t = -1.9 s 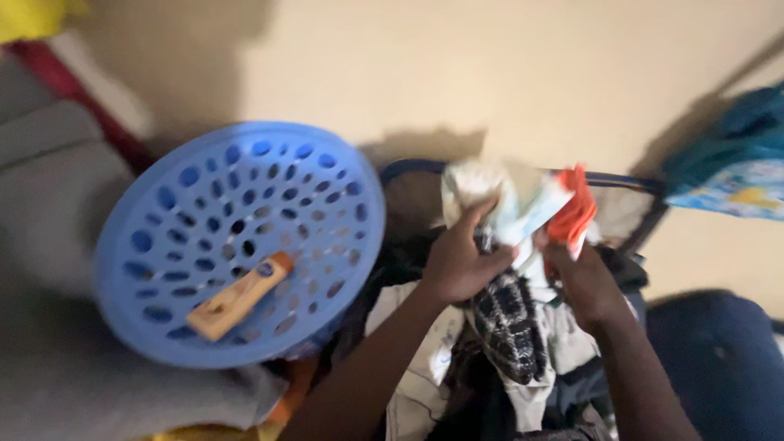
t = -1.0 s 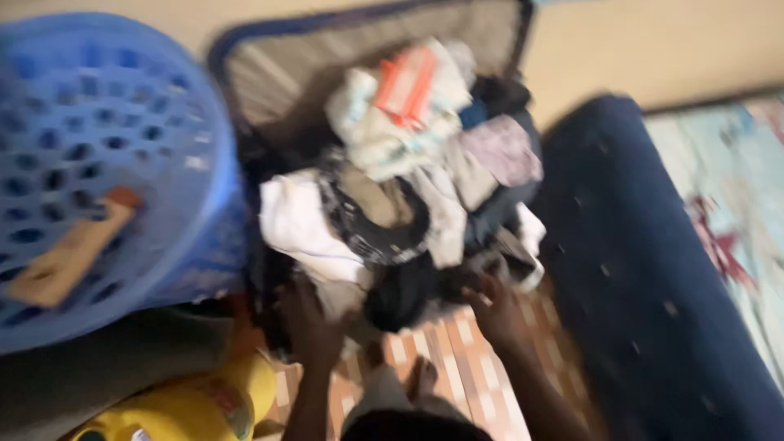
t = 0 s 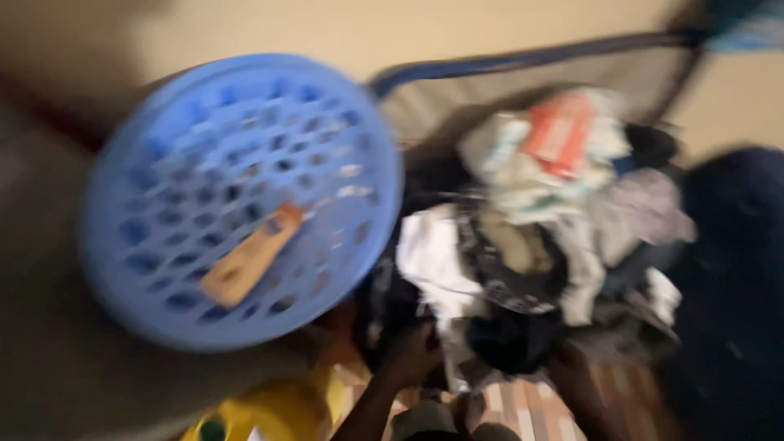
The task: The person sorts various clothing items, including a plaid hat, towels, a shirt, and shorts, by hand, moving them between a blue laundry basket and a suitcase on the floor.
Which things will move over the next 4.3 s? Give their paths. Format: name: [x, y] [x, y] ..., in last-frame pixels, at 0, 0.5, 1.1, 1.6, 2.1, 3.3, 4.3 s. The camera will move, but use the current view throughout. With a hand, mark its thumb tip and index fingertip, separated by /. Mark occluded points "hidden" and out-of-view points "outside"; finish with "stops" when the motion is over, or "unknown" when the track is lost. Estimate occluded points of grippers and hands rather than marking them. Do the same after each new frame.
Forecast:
black and white plaid hat: [512, 255] [512, 255] [483, 260] [505, 269] [491, 291] [500, 345] [507, 332]
left hand: [446, 353]/[432, 322] [340, 351]/[325, 325] [435, 352]/[434, 322] [421, 277]/[463, 264] [502, 301]/[521, 263] [508, 335]/[522, 336] [522, 323]/[537, 310]
right hand: [533, 347]/[532, 338] [458, 303]/[460, 296] [468, 311]/[500, 271] [622, 339]/[590, 303] [588, 361]/[608, 321] [584, 326]/[584, 315] [631, 339]/[624, 326]

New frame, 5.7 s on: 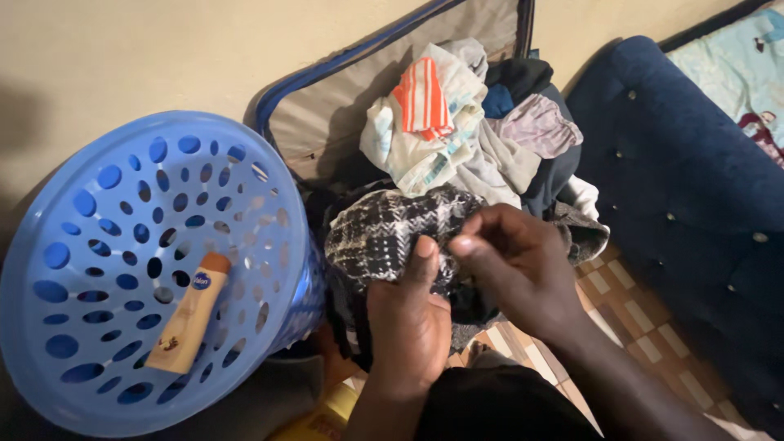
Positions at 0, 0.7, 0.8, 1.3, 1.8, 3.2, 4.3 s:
black and white plaid hat: [402, 235] [400, 235] [403, 235] [407, 230] [410, 226] [401, 230] [377, 285]
left hand: [421, 247]/[421, 222] [430, 235]/[421, 218] [423, 234]/[421, 223] [428, 241]/[427, 222] [418, 242]/[429, 222] [435, 256]/[431, 235] [425, 293]/[404, 233]
right hand: [471, 239]/[466, 245] [467, 219]/[461, 235] [471, 213]/[464, 233] [474, 219]/[465, 234] [481, 216]/[468, 226] [462, 241]/[454, 220] [408, 267]/[396, 237]

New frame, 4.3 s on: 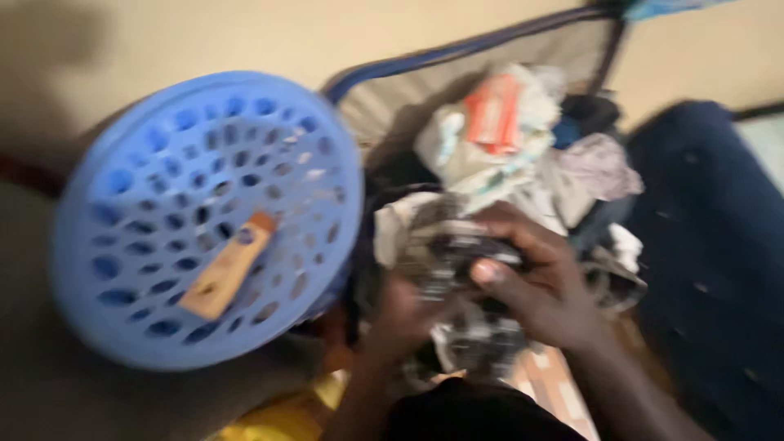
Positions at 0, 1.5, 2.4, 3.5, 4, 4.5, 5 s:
black and white plaid hat: [459, 282] [227, 249] [227, 249] [138, 258] [61, 198] [166, 207] [166, 207]
orange and white striped cloth: [492, 113] [479, 122] [478, 198] [251, 219] [146, 137] [254, 192] [254, 192]
left hand: [493, 300]/[472, 237] [440, 269]/[433, 243] [521, 262]/[502, 206] [250, 254]/[225, 225] [143, 187]/[106, 148] [359, 233]/[342, 196] [432, 256]/[429, 240]
right hand: [480, 271]/[473, 239] [485, 140]/[490, 132] [531, 228]/[501, 241] [388, 273]/[378, 267] [380, 237]/[374, 234] [438, 239]/[434, 236] [491, 187]/[490, 189]

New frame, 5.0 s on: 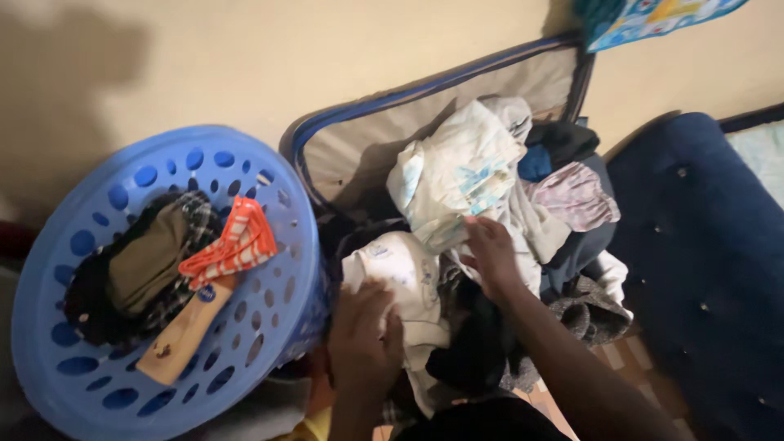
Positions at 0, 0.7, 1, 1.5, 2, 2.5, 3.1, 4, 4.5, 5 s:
white cloth with blue flower print: [456, 174] [457, 226] [419, 250] [455, 278] [520, 366] outside outside outside outside outside
left hand: [395, 308]/[391, 293] [444, 288]/[425, 257] [378, 297]/[365, 276] [315, 373]/[356, 326] [431, 316]/[447, 304] outside outside outside outside [587, 406]/[588, 409]
right hand: [469, 223]/[471, 223] [451, 312]/[449, 309] [468, 298]/[450, 312] [460, 282]/[447, 265] [583, 430]/[568, 362] outside outside outside outside outside

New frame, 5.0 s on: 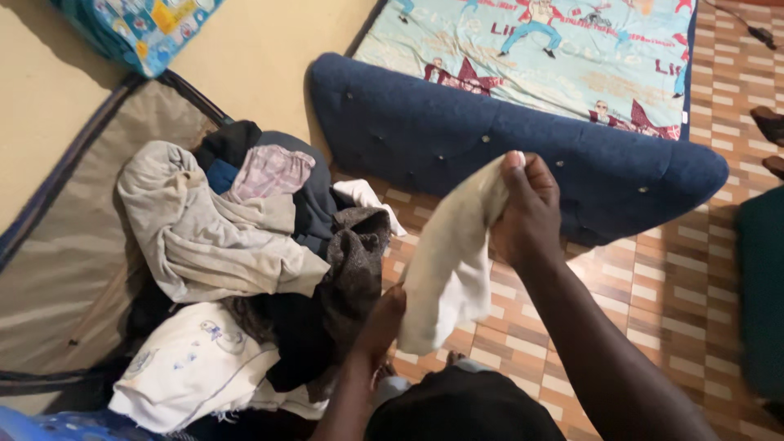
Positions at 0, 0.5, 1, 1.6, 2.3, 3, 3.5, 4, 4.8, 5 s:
white cloth with blue flower print: [453, 257] [462, 241] [478, 221] [472, 237] [458, 230] [422, 296] [422, 296] [422, 296] [388, 270] [391, 265]
left hand: [395, 287]/[410, 285] [391, 221]/[394, 226] [374, 168]/[379, 166] [419, 217]/[410, 179] [386, 165]/[382, 159] [451, 199]/[449, 205] [419, 280]/[419, 284] [412, 278]/[412, 283] [381, 281]/[378, 284] [380, 300]/[381, 304]
right hand: [520, 152]/[510, 164] [551, 170]/[533, 177] [654, 162]/[630, 169] [608, 172]/[617, 189] [556, 151]/[556, 170] [451, 227]/[461, 212] [485, 259]/[483, 263] [455, 318]/[469, 318] [396, 255]/[399, 264] [404, 220]/[408, 227]

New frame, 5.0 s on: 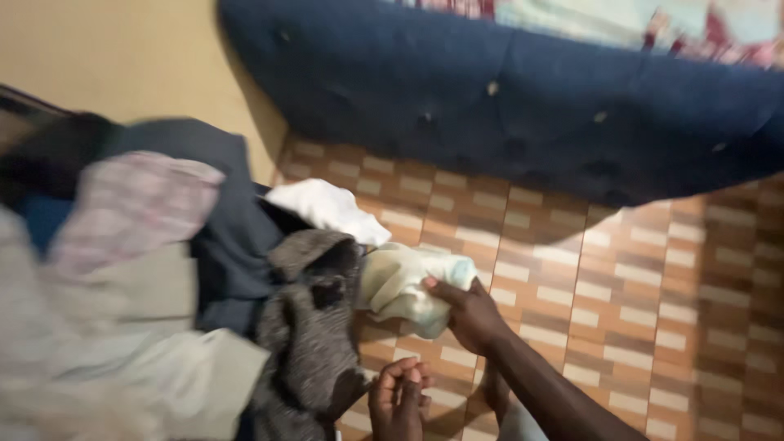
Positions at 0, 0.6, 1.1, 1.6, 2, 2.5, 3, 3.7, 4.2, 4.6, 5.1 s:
white cloth with blue flower print: [414, 287] [566, 381] [525, 361] [436, 278] [376, 217] [278, 304] [559, 314] [454, 248] [307, 341] [335, 252] [503, 337]
left hand: [414, 370]/[414, 363] [440, 433]/[427, 360] outside/[450, 386] [349, 411]/[290, 295] [228, 381]/[167, 259] outside outside/[615, 388] [341, 434]/[285, 325] outside/[30, 366] [293, 382]/[250, 321] outside/[453, 412]

